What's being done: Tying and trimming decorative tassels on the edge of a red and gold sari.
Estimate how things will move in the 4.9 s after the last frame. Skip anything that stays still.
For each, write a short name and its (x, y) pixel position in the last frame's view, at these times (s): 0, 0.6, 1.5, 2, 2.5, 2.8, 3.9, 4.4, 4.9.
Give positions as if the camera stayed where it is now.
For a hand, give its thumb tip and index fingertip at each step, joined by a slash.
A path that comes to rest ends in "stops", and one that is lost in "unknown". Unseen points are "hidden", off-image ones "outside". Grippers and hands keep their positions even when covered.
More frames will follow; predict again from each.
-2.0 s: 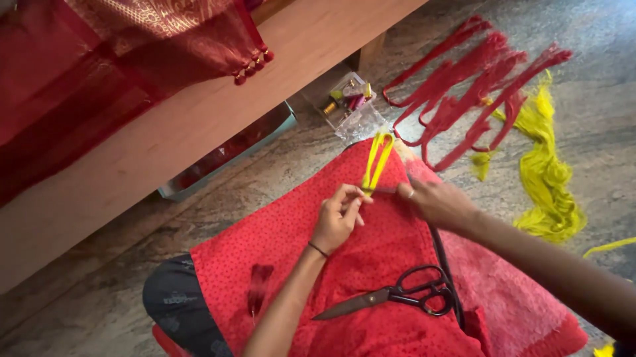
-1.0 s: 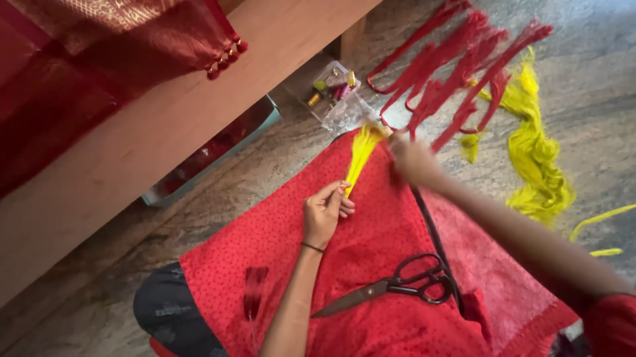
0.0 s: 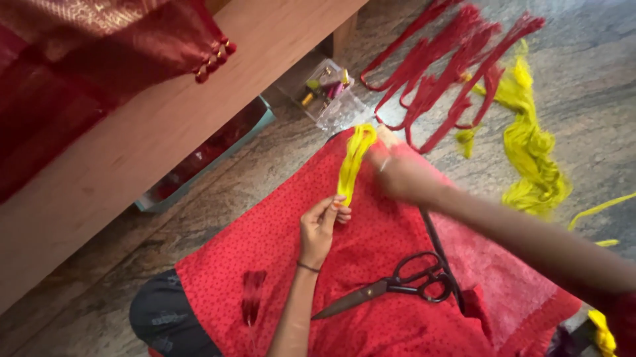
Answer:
small yellow thread bundle: (352, 166) (348, 174) (349, 180) (348, 173) (347, 171) (346, 176) stops
dark brown comb: hidden hidden hidden (375, 120) hidden hidden (372, 137) (382, 119) (377, 111)
left hand: (334, 202)/(345, 196) (323, 210)/(331, 205) (329, 214)/(337, 207) (324, 208)/(332, 204) (324, 207)/(333, 207) (324, 208)/(332, 207) (326, 210)/(332, 206) (323, 209)/(330, 205) (320, 212)/(326, 208)
right hand: (384, 151)/(384, 148) (382, 132)/(387, 132) (382, 154)/(385, 150) (388, 135)/(384, 127) (373, 183)/(371, 175) (388, 148)/(385, 141) (372, 148)/(355, 139) (389, 117)/(385, 107) (382, 131)/(376, 124)

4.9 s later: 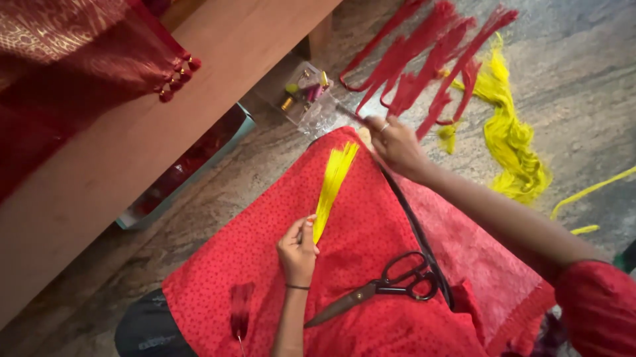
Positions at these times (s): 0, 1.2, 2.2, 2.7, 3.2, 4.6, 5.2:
small yellow thread bundle: (331, 188) (332, 183) (331, 186) (336, 183) (326, 151) (296, 111) (297, 144)
dark brown comb: (358, 119) (355, 124) (345, 173) (354, 232) (362, 254) stops
left hand: (308, 224)/(314, 219) (307, 226)/(314, 221) (309, 231)/(318, 226) (304, 220)/(310, 211) (317, 140)/(324, 149) (334, 179)/(329, 170) (293, 133)/(295, 123)
right hand: (364, 138)/(357, 131) (367, 142)/(362, 136) (367, 182)/(357, 173) (373, 232)/(365, 232) (319, 141)/(312, 132) (287, 20)/(287, 24) (296, 124)/(287, 115)

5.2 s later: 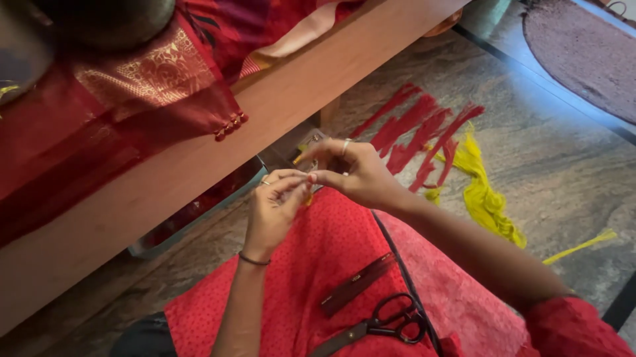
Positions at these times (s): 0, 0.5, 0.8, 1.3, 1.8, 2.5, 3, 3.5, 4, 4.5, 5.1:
small yellow thread bundle: (309, 192) (328, 161) (347, 177) (338, 212) (342, 216) (332, 226) (328, 224) (330, 223) (331, 227) (337, 223) (337, 228)
dark brown comb: (358, 285) (353, 309) (376, 315) (356, 228) (359, 191) (353, 212) (350, 209) (345, 219) (342, 211) (340, 231) (367, 198)
left hand: (306, 184)/(308, 177) (323, 132)/(329, 125) (337, 190)/(343, 187) (331, 249)/(337, 246) (328, 249)/(334, 248) (303, 264)/(309, 262) (306, 263)/(314, 261) stops
right hand: (311, 178)/(305, 170) (346, 312)/(353, 297) (364, 296)/(387, 319) (371, 237)/(353, 227) (372, 211)/(359, 189) (369, 223)/(355, 207) (372, 216)/(352, 208) (369, 230)/(357, 220) (368, 224)/(360, 211) (365, 232)/(351, 225) (376, 208)/(370, 200)

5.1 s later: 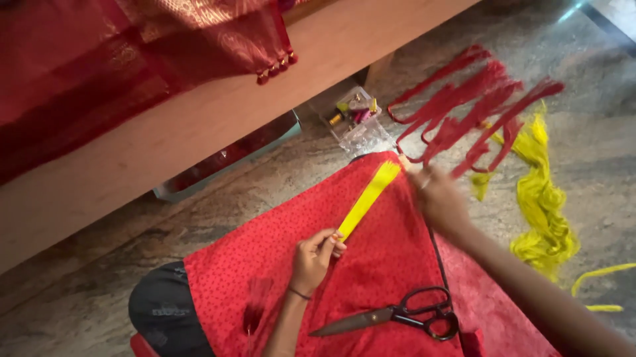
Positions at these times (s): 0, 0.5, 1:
dark brown comb: (412, 173) (411, 170) (361, 302)
left hand: (332, 234)/(339, 231) (332, 236)/(339, 233) (326, 199)/(331, 195)
right hand: (415, 185)/(410, 175) (426, 186)/(425, 177) (350, 198)/(347, 193)

